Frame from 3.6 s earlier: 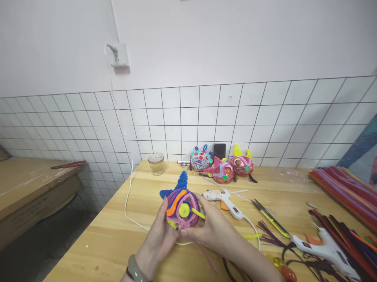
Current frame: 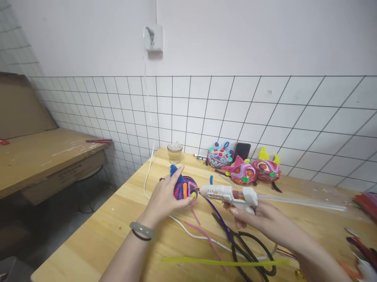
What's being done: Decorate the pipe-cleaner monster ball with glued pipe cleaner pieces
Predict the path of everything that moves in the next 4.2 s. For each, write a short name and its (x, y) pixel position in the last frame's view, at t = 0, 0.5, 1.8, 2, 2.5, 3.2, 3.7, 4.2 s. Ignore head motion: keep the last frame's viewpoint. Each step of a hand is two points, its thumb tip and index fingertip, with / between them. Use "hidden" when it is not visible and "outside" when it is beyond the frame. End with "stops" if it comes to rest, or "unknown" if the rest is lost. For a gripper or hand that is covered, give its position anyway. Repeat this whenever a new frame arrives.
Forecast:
left hand: (193, 198)/(182, 166) (193, 200)/(184, 167) (192, 199)/(184, 166) (192, 199)/(184, 166) (191, 197)/(182, 165) (190, 195)/(180, 164) (189, 194)/(178, 164) (187, 193)/(174, 164)
right hand: (230, 209)/(230, 216) (230, 209)/(234, 221) (232, 208)/(234, 216) (232, 207)/(235, 217) (233, 205)/(242, 218) (234, 205)/(244, 219) (234, 204)/(245, 217) (235, 205)/(248, 219)

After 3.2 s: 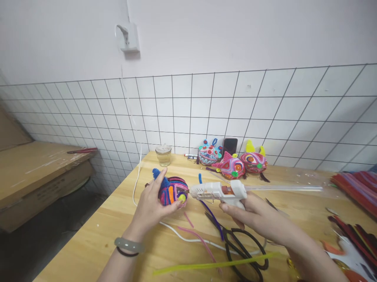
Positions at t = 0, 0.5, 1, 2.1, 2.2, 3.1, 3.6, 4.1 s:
white hot glue gun with white cord: (222, 192) (223, 192) (224, 192) (225, 191) (225, 191) (220, 195) (223, 191) (231, 187)
left hand: (178, 200)/(165, 168) (177, 199)/(164, 168) (175, 197)/(160, 168) (174, 195)/(158, 167) (174, 196)/(158, 167) (181, 201)/(169, 169) (178, 200)/(166, 168) (172, 191)/(155, 166)
right hand: (221, 205)/(232, 218) (221, 204)/(232, 215) (222, 205)/(235, 217) (223, 204)/(231, 214) (223, 203)/(230, 213) (219, 208)/(221, 216) (222, 205)/(225, 212) (226, 189)/(236, 202)

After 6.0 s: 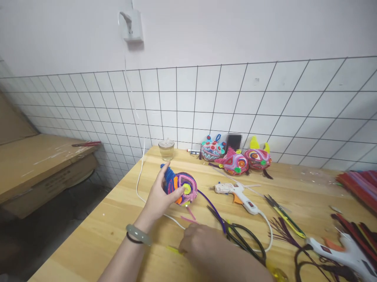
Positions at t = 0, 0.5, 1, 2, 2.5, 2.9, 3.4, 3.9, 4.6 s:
multicolored pipe-cleaner monster ball with blue horns: (182, 189) (183, 189) (193, 200) (198, 206) (201, 206) (202, 205) (201, 205) (199, 212) (192, 212)
long yellow pipe cleaner: (176, 251) (186, 254) (225, 198) (231, 197) (231, 196) (230, 195) (211, 198) (208, 202) (201, 204)
left hand: (183, 186)/(167, 162) (187, 192)/(170, 163) (198, 208)/(188, 171) (204, 214)/(199, 187) (204, 209)/(201, 199) (204, 209)/(204, 200) (203, 207)/(194, 175) (201, 211)/(194, 177) (195, 205)/(199, 193)
right hand: (191, 251)/(188, 262) (200, 250)/(195, 253) (214, 200)/(213, 206) (215, 201)/(216, 207) (216, 199)/(215, 204) (216, 198)/(214, 202) (214, 197)/(211, 199) (212, 199)/(211, 205) (205, 205)/(204, 211)

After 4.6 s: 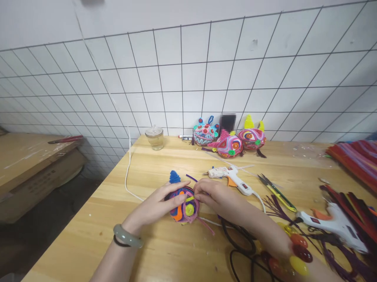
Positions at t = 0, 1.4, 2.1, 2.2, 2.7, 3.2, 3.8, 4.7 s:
long yellow pipe cleaner: (191, 199) (249, 204) (249, 222) (249, 223) (247, 229) (248, 235) (247, 234) (246, 239)
left hand: (186, 198)/(191, 183) (187, 201)/(191, 188) (187, 199)/(190, 188) (187, 199)/(190, 188) (187, 198)/(189, 188) (187, 197)/(188, 187) (186, 194)/(179, 170) (186, 195)/(181, 171)
right hand: (198, 195)/(196, 202) (197, 196)/(197, 201) (203, 208)/(194, 204) (203, 208)/(196, 206) (204, 216)/(192, 210) (203, 215)/(192, 210) (202, 213)/(191, 212) (202, 217)/(190, 201)

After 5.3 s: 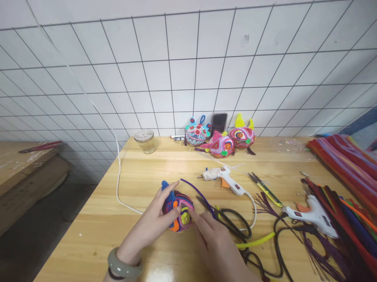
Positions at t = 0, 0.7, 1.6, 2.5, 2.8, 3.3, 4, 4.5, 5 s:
multicolored pipe-cleaner monster ball with blue horns: (179, 211) (178, 211) (179, 209) (179, 208) (179, 208) (179, 208) (178, 209) (176, 207) (170, 200)
long yellow pipe cleaner: (240, 246) (240, 244) (239, 245) (238, 245) (240, 245) (240, 244) (238, 244) (237, 244) (209, 229)
left hand: (179, 206)/(177, 182) (181, 205)/(176, 180) (181, 212)/(168, 178) (182, 216)/(171, 179) (182, 216)/(171, 179) (182, 217)/(170, 179) (180, 215)/(180, 191) (179, 213)/(178, 188) (171, 196)/(167, 179)
right hand: (199, 226)/(186, 210) (197, 226)/(184, 211) (194, 224)/(183, 209) (194, 228)/(183, 210) (195, 227)/(186, 210) (194, 227)/(185, 211) (193, 230)/(185, 213) (194, 230)/(186, 211) (202, 239)/(192, 228)

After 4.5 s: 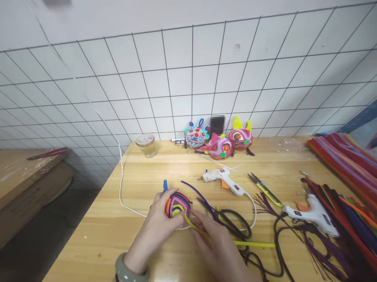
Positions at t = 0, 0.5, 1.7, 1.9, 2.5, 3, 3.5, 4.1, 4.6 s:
multicolored pipe-cleaner monster ball with blue horns: (176, 208) (170, 201) (186, 211) (186, 212) (184, 213) (183, 213) (183, 214) (183, 213) (176, 207)
long yellow pipe cleaner: (236, 243) (207, 228) (196, 215) (196, 216) (195, 216) (198, 226) (192, 216) (195, 219) (202, 223)
left hand: (179, 214)/(178, 190) (171, 197)/(167, 182) (188, 206)/(190, 192) (188, 206)/(190, 194) (188, 205)/(186, 190) (188, 207)/(179, 183) (187, 207)/(177, 182) (190, 210)/(179, 184) (182, 201)/(165, 180)
right hand: (194, 230)/(186, 212) (201, 238)/(191, 227) (199, 220)/(197, 216) (197, 219)/(196, 216) (195, 216)/(195, 217) (198, 217)/(194, 217) (195, 216)/(196, 224) (191, 216)/(195, 223) (197, 211)/(196, 215)

